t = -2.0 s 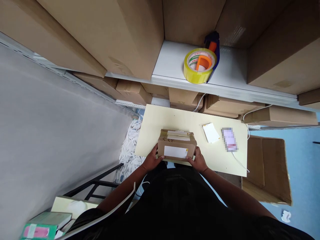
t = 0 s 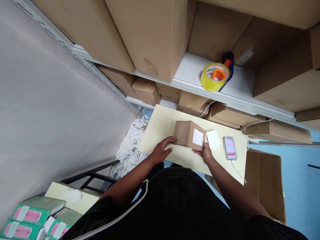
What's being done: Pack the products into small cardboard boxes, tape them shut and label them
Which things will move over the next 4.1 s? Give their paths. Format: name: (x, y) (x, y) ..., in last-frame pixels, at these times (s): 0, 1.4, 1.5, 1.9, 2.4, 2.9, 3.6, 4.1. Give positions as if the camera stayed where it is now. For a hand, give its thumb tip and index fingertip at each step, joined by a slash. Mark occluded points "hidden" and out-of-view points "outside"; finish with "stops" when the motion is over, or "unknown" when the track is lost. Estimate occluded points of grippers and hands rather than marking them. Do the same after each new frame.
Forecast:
small brown cardboard box: (190, 135) (182, 139) (181, 140) (181, 136) (179, 136) stops
tape dispenser with yellow roll: (217, 74) (217, 74) (217, 74) (217, 74) (217, 74) (214, 76) (194, 154) (201, 174)
left hand: (173, 149)/(174, 137) (164, 137)/(164, 141) (165, 137)/(165, 137) (165, 144)/(165, 137) (160, 144)/(160, 139) (156, 154)/(159, 150) (187, 135)/(185, 144) (202, 152)/(198, 154)
right hand: (202, 143)/(197, 142) (196, 143)/(197, 144) (196, 144)/(197, 146) (196, 151)/(196, 147) (208, 140)/(206, 136) (212, 70)/(219, 80) (199, 158)/(204, 142) (207, 178)/(210, 164)

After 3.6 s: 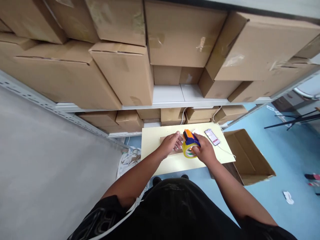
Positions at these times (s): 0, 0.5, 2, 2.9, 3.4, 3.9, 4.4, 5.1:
small brown cardboard box: (171, 145) (171, 145) (179, 141) (183, 139) (183, 139) (183, 139) (177, 143) (177, 140)
tape dispenser with yellow roll: (190, 145) (204, 163) (196, 170) (205, 167) (203, 162) (192, 162) (190, 160) (190, 173)
left hand: (179, 132)/(181, 141) (196, 146)/(194, 149) (194, 139)/(192, 141) (204, 142)/(202, 142) (199, 138)/(197, 139) (190, 144)/(190, 144) (168, 149)/(163, 138) (183, 157)/(177, 142)
right hand: (195, 147)/(192, 133) (210, 164)/(206, 153) (200, 170)/(197, 162) (211, 168)/(209, 159) (207, 163)/(206, 155) (196, 164)/(195, 155) (194, 160)/(192, 154) (193, 170)/(189, 162)

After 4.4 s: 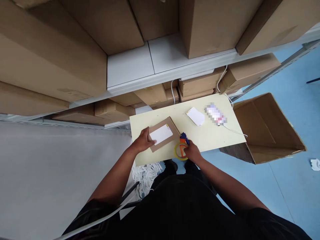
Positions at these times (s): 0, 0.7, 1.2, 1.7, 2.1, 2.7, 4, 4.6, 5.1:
tape dispenser with yellow roll: (182, 148) (183, 162) (184, 137) (183, 137) (180, 157) (181, 155) (193, 156) (174, 93) (136, 67)
left hand: (154, 141)/(148, 128) (172, 147)/(164, 132) (166, 143)/(160, 128) (169, 152)/(167, 136) (176, 144)/(166, 130) (174, 139)/(167, 126) (169, 151)/(166, 135) (166, 149)/(166, 136) (153, 155)/(152, 140)
right hand: (187, 148)/(186, 141) (186, 159)/(183, 150) (190, 140)/(187, 132) (187, 138)/(185, 131) (185, 159)/(183, 151) (184, 157)/(184, 148) (198, 154)/(192, 144) (180, 92)/(180, 84) (137, 63)/(145, 58)

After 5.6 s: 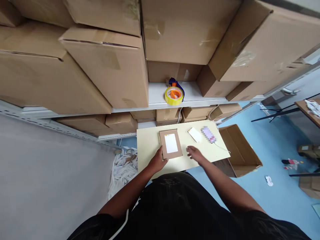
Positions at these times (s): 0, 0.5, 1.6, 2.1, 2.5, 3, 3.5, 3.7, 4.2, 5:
small brown cardboard box: (170, 143) (171, 145) (177, 146) (178, 143) stops
white adhesive label: (195, 135) (195, 135) (195, 135) (195, 135) (193, 131) (193, 132) (197, 134) (192, 131) (173, 121) (199, 131)
left hand: (167, 159)/(162, 145) (164, 144)/(160, 138) (169, 150)/(166, 148) (190, 145)/(189, 144) (202, 140)/(201, 137) (200, 139)/(199, 139) (198, 131)/(197, 132) (192, 126)/(191, 127) (178, 121)/(176, 123) (190, 145)/(188, 147)
right hand: (187, 147)/(187, 147) (189, 147)/(187, 149) (192, 146)/(191, 142) (200, 151)/(197, 151) (209, 155)/(206, 154) (209, 153)/(206, 153) (207, 147)/(204, 146) (200, 137)/(198, 132) (195, 135)/(195, 128) (197, 139)/(196, 138)

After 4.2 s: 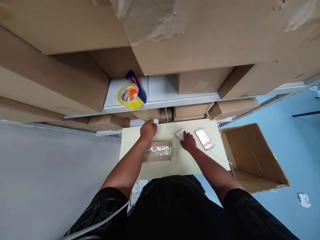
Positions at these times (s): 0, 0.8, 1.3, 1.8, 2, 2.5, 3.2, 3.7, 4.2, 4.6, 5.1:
white adhesive label: (156, 123) (149, 155) (141, 166) (147, 166) (148, 164) (135, 166) (125, 169) (130, 151) (138, 154) (145, 160) (152, 156)
left hand: (156, 125)/(155, 126) (124, 176)/(129, 175) (119, 189)/(121, 189) (126, 188)/(126, 189) (127, 185)/(127, 188) (129, 177)/(129, 179) (115, 179)/(115, 181) (92, 187)/(94, 189) unknown
right hand: (182, 140)/(185, 131) (134, 169)/(141, 163) (125, 182)/(130, 177) (132, 182)/(136, 177) (134, 180)/(138, 175) (137, 175)/(142, 167) (128, 168)/(128, 172) (134, 156)/(138, 157) (144, 162)/(148, 159) (157, 170)/(156, 164) (161, 157)/(163, 155)

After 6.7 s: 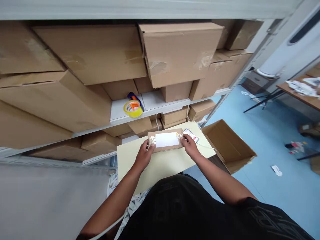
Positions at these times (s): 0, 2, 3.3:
left hand: (153, 144)/(151, 139) (189, 131)/(188, 134) outside

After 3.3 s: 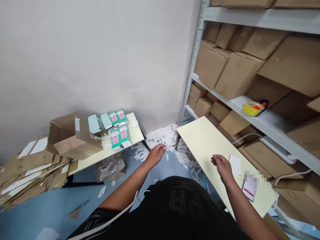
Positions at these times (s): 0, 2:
green and pink product box: (115, 139) (96, 136)
left hand: (166, 148)/(167, 148) (105, 146)/(102, 144)

